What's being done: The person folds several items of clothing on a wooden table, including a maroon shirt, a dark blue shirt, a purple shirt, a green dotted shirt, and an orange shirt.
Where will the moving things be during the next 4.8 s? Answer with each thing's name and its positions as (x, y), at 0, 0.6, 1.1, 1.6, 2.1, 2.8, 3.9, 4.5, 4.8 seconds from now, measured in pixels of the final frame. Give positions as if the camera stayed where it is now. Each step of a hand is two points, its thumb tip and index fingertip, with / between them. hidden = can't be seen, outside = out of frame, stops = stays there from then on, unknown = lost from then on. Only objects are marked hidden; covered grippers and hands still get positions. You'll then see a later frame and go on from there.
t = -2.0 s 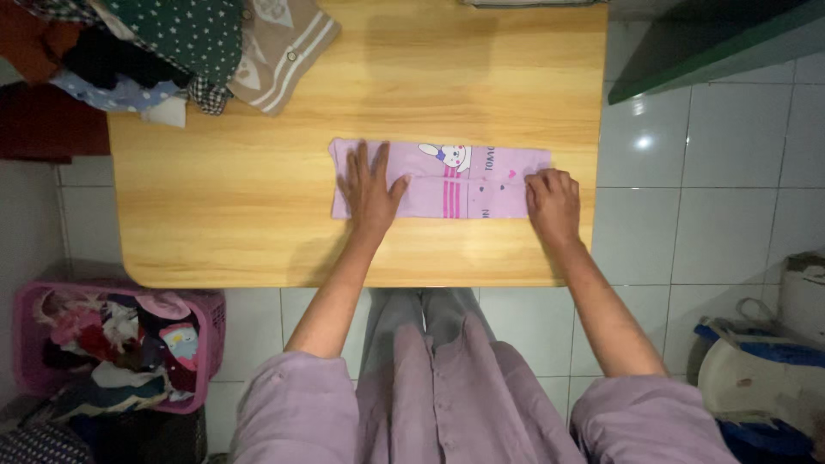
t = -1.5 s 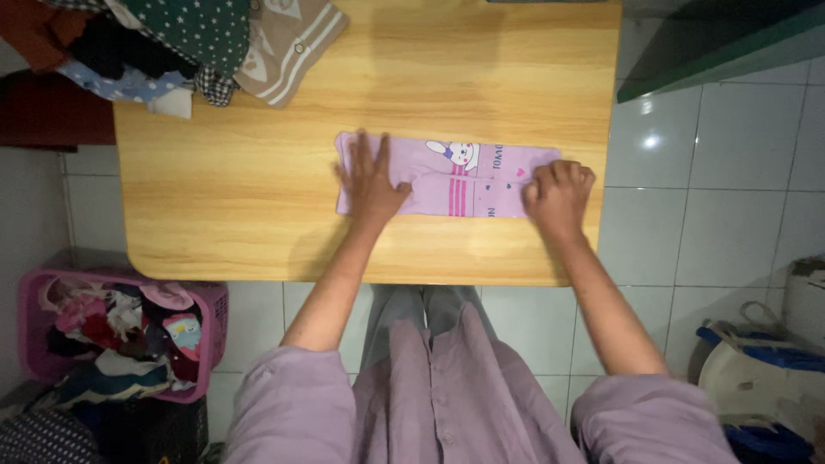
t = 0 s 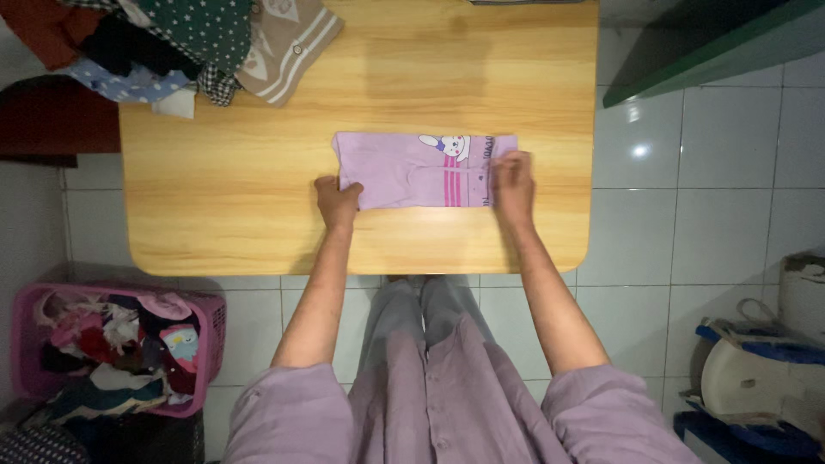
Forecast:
purple printed shirt: (425, 170) (466, 155) (477, 170) (478, 165) (480, 167) (486, 197) outside outside outside
left hand: (361, 185)/(338, 179) (502, 192)/(497, 152) (436, 207)/(447, 190) (447, 201)/(447, 183) (458, 186)/(449, 142) (445, 205)/(438, 200) (416, 54)/outside (415, 9)/outside (382, 51)/outside
right hand: (498, 161)/(504, 160) (527, 158)/(509, 157) (503, 169)/(507, 152) (513, 162)/(527, 127) (503, 178)/(522, 153) (499, 212)/(514, 203) (504, 24)/outside outside (462, 8)/outside

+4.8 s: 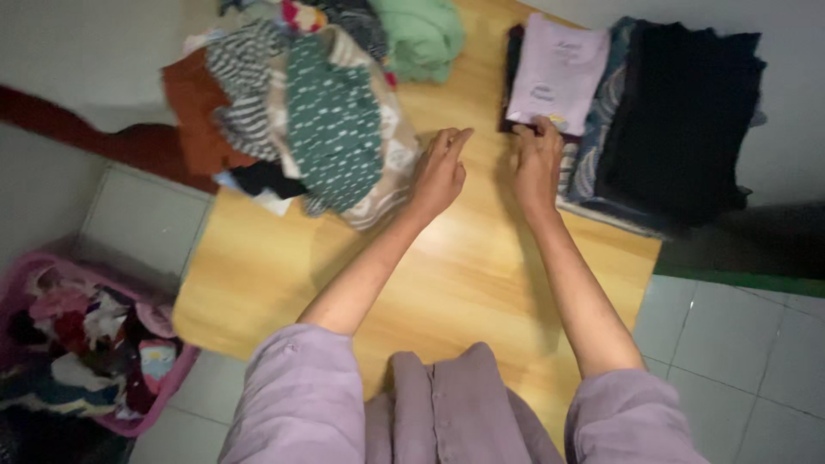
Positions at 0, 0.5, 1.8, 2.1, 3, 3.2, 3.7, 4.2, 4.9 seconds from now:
green dotted shirt: (333, 122) (337, 149) (429, 335) (434, 307) (425, 347) (445, 355) (457, 354) (453, 357) (439, 310)
left hand: (456, 168)/(468, 130) (353, 198)/(359, 173) (449, 263)/(458, 252) (431, 238)/(438, 225) (393, 248)/(395, 251) (420, 264)/(417, 264) (424, 277)/(427, 277) (490, 319)/(488, 289) (420, 227)/(434, 211)
right hand: (520, 155)/(517, 127) (397, 158)/(414, 129) (502, 296)/(495, 274) (529, 296)/(523, 280) (533, 291)/(540, 298) (523, 294)/(528, 295) (539, 296)/(546, 294) (493, 298)/(491, 286) (547, 264)/(547, 248)

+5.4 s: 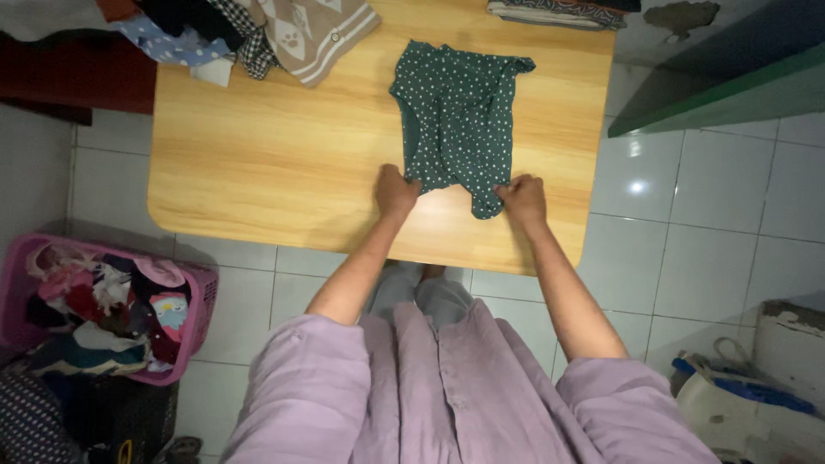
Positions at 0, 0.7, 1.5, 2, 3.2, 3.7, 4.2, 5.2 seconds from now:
green dotted shirt: (458, 122) (473, 114) (469, 143) (481, 139) (479, 146) (482, 157) (486, 168) (491, 142)
left hand: (417, 181)/(398, 174) (406, 122)/(386, 105) (394, 198)/(376, 168) (444, 158)/(431, 124) (432, 189)/(424, 157) (412, 241)/(418, 214) (418, 225)/(422, 215) (440, 190)/(448, 158)
right hand: (497, 191)/(508, 197) (558, 147)/(567, 144) (538, 213)/(543, 196) (508, 161)/(524, 139) (518, 185)/(535, 162) (529, 251)/(535, 217) (532, 230)/(537, 221) (536, 178)/(546, 157)

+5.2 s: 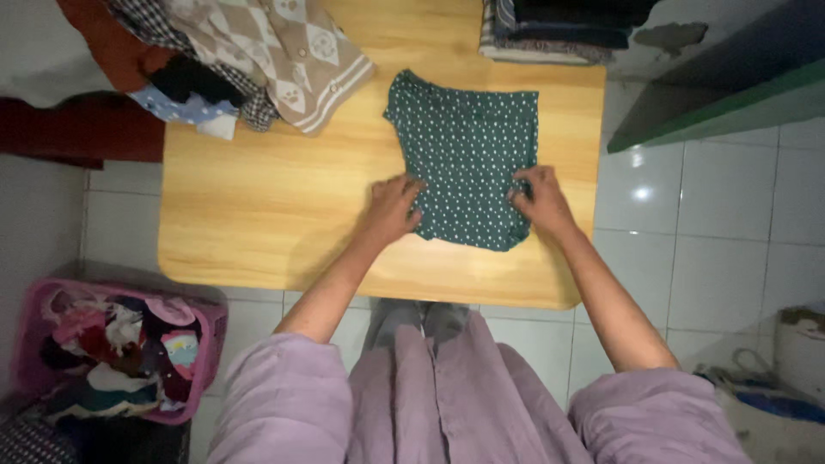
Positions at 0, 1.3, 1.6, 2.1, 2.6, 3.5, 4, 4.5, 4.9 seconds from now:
green dotted shirt: (464, 165) (461, 195) (462, 188) (463, 180) (462, 169) (443, 177) (447, 171) (446, 179) (449, 186)
left hand: (418, 215)/(423, 184) (432, 168)/(438, 138) (428, 163)/(435, 130) (432, 170)/(423, 138) (437, 221)/(430, 187) (381, 253)/(381, 242) (392, 193)/(382, 192) (377, 202)/(359, 180) (396, 150)/(383, 141)
right hand: (512, 196)/(519, 175) (507, 158)/(526, 116) (453, 155)/(452, 135) (435, 153)/(433, 128) (459, 182)/(473, 155) (500, 268)/(498, 258) (515, 201)/(510, 201) (512, 205)/(528, 183) (498, 135)/(489, 113)

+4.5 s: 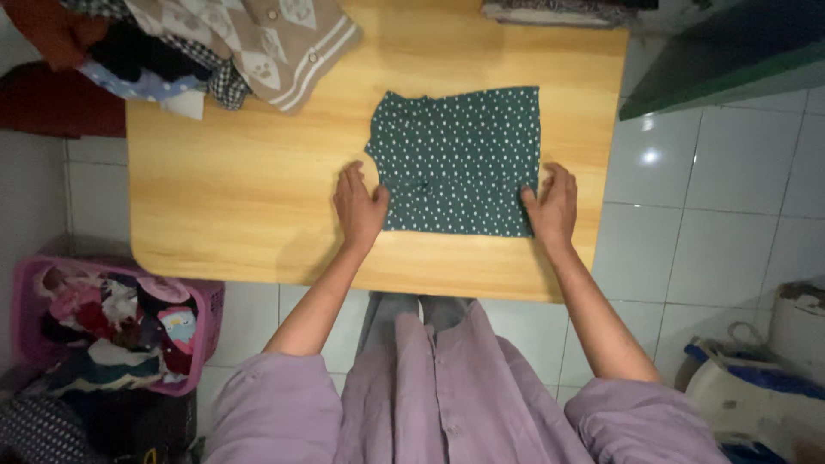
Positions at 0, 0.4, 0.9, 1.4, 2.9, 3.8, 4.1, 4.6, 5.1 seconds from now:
green dotted shirt: (456, 164) (458, 167) (456, 190) (461, 179) (498, 174) (498, 178) (498, 175) (494, 174) (497, 186)
left hand: (380, 188)/(360, 164) (401, 128)/(386, 118) (368, 193)/(380, 180) (420, 178)/(404, 144) (467, 233)/(485, 216) (467, 185)/(477, 152) (466, 188)/(472, 152) (476, 199)/(465, 145) (458, 192)/(462, 165)
right hand: (527, 192)/(546, 169) (515, 114)/(506, 89) (520, 218)/(521, 196) (502, 172)/(523, 146) (520, 173)/(521, 161) (513, 154)/(514, 136) (527, 142)/(528, 139) (503, 174)/(526, 150) (513, 242)/(514, 237)

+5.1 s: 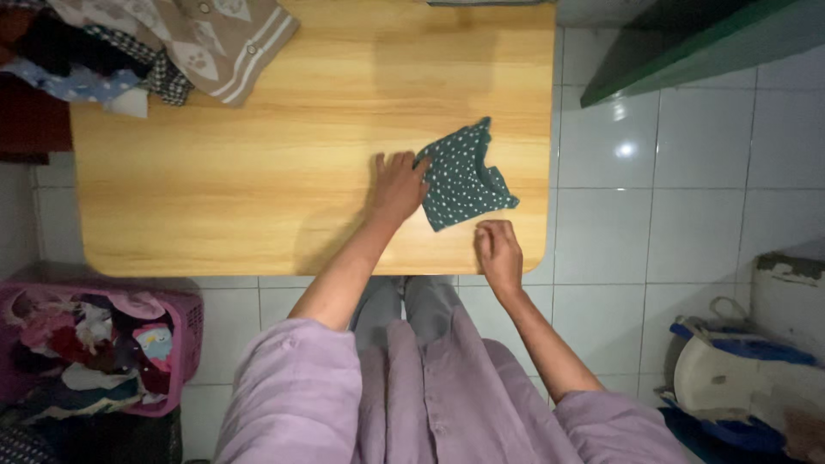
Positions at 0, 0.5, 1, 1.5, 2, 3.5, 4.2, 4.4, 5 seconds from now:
green dotted shirt: (460, 177) (455, 189) (450, 175) (423, 17) outside outside stops
beige patterned cardigan: (226, 41) (226, 41) (226, 41) (226, 41) (226, 41) outside outside outside outside
black and white checkered garment: (155, 64) (155, 64) (155, 64) (155, 64) (155, 64) (65, 8) outside stops
rust orange shirt: (13, 32) (13, 32) (13, 32) (13, 32) (13, 32) (13, 32) outside outside outside
left hand: (426, 186)/(427, 159) (425, 188)/(410, 167) (425, 178)/(425, 167) (384, 47)/outside outside (86, 42)/outside (20, 7)/outside (112, 12)/outside outside
right hand: (482, 231)/(483, 226) (472, 217)/(482, 221) (475, 195)/(489, 177) (471, 48)/(455, 4) outside (281, 22)/outside (215, 17)/outside (175, 71)/(137, 13) (253, 59)/outside

